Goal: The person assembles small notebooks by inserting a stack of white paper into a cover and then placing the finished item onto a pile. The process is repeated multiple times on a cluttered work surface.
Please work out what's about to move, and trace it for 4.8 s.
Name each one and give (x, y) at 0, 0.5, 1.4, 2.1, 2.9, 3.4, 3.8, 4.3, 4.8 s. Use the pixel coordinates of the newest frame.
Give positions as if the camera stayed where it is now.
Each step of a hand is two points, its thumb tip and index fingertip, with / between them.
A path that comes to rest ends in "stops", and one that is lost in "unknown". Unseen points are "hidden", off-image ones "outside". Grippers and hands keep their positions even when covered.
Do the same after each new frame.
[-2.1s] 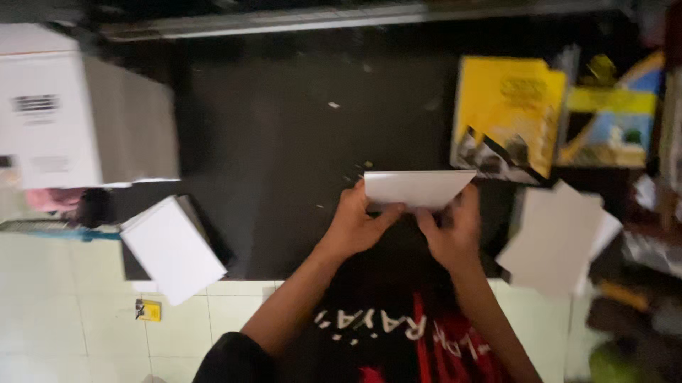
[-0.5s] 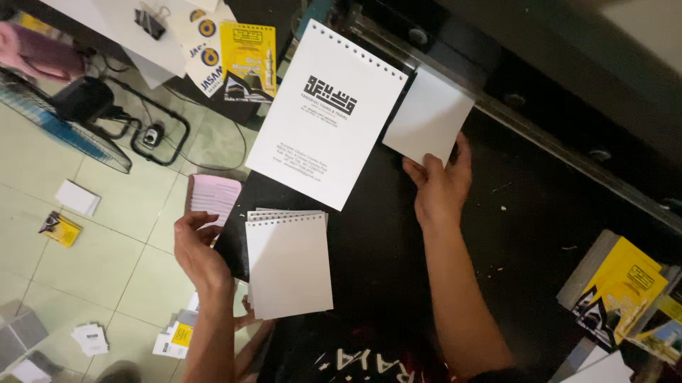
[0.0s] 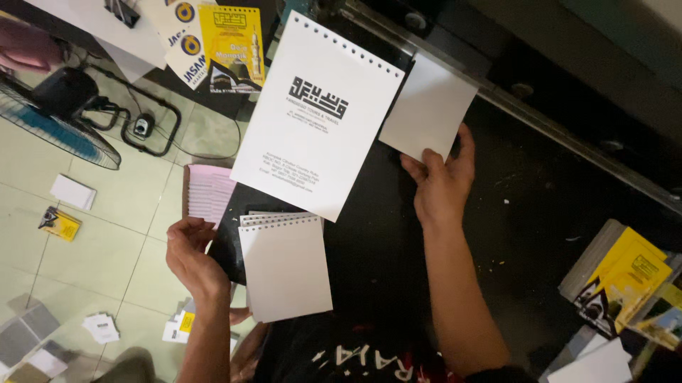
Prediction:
small stack of white paper: (428, 111) (432, 106) (496, 288) (500, 276) (285, 284) stops
small stack of white paper: (597, 367) (597, 367) (597, 367) (597, 367) (597, 367) outside outside outside outside
left hand: (168, 232)/(201, 222) (172, 233)/(202, 225) (479, 343)/(480, 307) (519, 338)/(513, 294) outside/(604, 379) outside outside outside outside
right hand: (428, 151)/(459, 126) (431, 149)/(464, 125) (510, 367)/(554, 336) outside outside outside outside outside outside

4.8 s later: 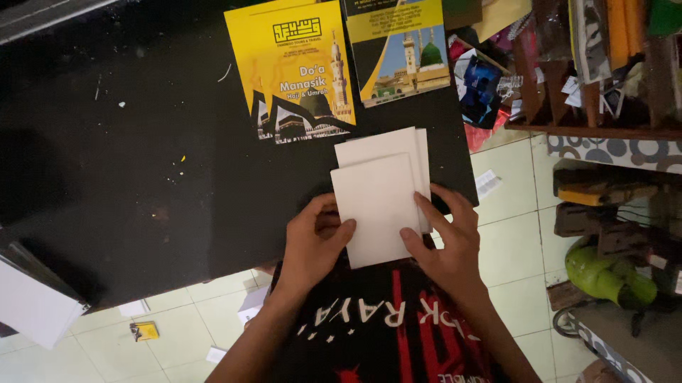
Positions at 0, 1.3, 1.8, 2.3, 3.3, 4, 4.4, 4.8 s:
small stack of white paper: (377, 210) (324, 244) (283, 226) (273, 221) (129, 186) (21, 107) (18, 98) (4, 101)
left hand: (354, 220)/(342, 197) (271, 245)/(264, 247) (238, 239)/(224, 229) (229, 226)/(214, 221) (78, 249)/(76, 227) outside stops
right hand: (405, 228)/(416, 196) (337, 253)/(365, 188) (260, 233)/(268, 211) (232, 216)/(247, 212) (142, 239)/(134, 188) (5, 152)/(15, 107) outside outside

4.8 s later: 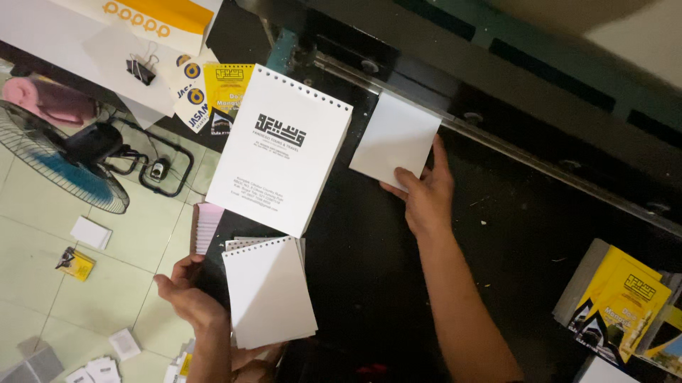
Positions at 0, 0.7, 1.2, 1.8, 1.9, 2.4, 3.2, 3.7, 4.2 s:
small stack of white paper: (395, 140) (395, 131) (402, 248) (292, 296) (275, 296) (263, 301) stops
small stack of white paper: (607, 372) (607, 372) (607, 372) hidden hidden hidden outside outside (526, 341)
left hand: (160, 276)/(199, 261) (166, 269)/(207, 254) (355, 328)/(340, 291) (276, 379)/(264, 357) (258, 369)/(223, 341) outside/(402, 380) outside outside outside
right hand: (398, 172)/(434, 133) (404, 168)/(444, 140) (423, 331)/(459, 266) outside/(335, 307) (318, 378)/(325, 298) (592, 338)/(598, 339) outside outside (517, 366)/(530, 346)

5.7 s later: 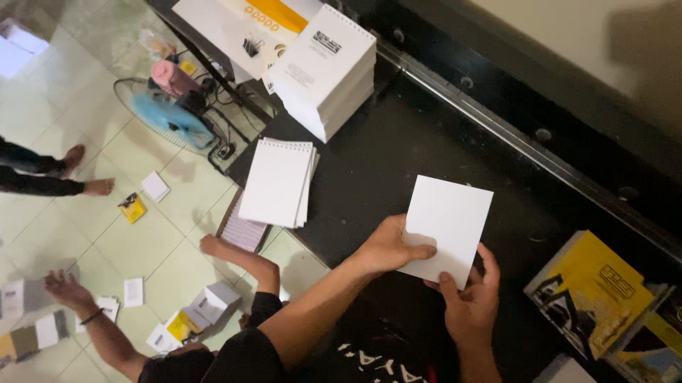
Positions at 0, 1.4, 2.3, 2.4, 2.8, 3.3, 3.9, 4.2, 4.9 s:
small stack of white paper: (445, 231) (422, 113) (420, 131) (408, 151) (328, 183) (288, 182) (221, 150) stops
small stack of white paper: (565, 372) (565, 372) (565, 372) (565, 372) (565, 372) (565, 372) (565, 372) (505, 319) (464, 325)
left hand: (433, 251)/(430, 238) (207, 143)/(239, 150) (195, 136)/(202, 141) (195, 140)/(193, 137) (276, 190)/(277, 178) (272, 195)/(241, 175) (470, 337)/(468, 296) (478, 329)/(473, 294) (421, 308)/(429, 297)
right hand: (445, 275)/(480, 247) (406, 125)/(437, 119) (405, 154)/(439, 143) (390, 181)/(429, 162) (319, 219)/(349, 180) (466, 245)/(472, 234) (539, 375)/(569, 371) (518, 355)/(542, 345) (466, 362)/(529, 364)

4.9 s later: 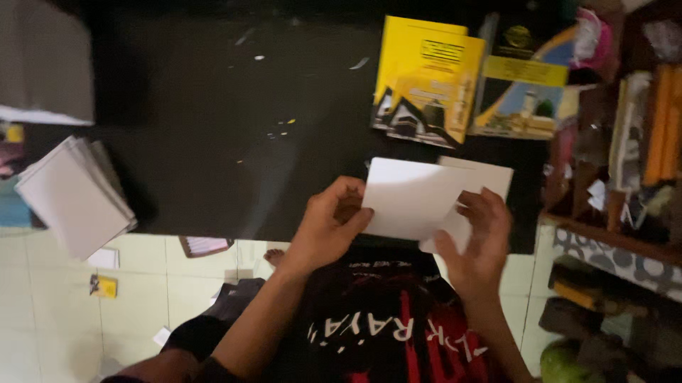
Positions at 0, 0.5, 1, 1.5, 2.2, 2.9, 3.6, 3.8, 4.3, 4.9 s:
small stack of white paper: (413, 200) (354, 196) (292, 135) (138, 82) (117, 14) (117, 12) (112, 91) (78, 142) (5, 215) (19, 229)
left hand: (368, 214)/(367, 199) (339, 198)/(330, 183) (291, 167)/(286, 159) outside outside/(34, 173) outside/(54, 170) outside (24, 221)/outside (28, 251)/(18, 239) (24, 248)/(3, 243)
right hand: (434, 230)/(485, 191) (355, 190)/(359, 181) (323, 178)/(348, 136) (184, 108)/(200, 66) (151, 42)/(174, 9) (151, 42)/(173, 5) (154, 124)/(182, 77) (134, 177)/(152, 118) (81, 235)/(78, 172) (137, 213)/(134, 170)

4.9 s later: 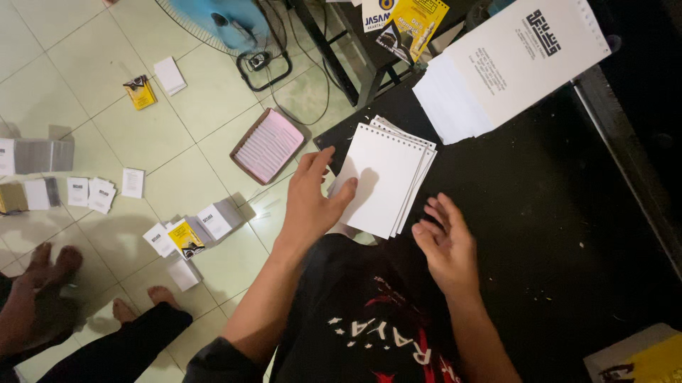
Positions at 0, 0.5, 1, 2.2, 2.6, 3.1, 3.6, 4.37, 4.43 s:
left hand: (353, 184)/(331, 151) (363, 139)/(362, 135) (352, 101)/(348, 113) outside outside outside outside outside outside
right hand: (415, 230)/(441, 199) (397, 202)/(429, 179) (400, 200)/(419, 175) outside outside outside outside outside outside

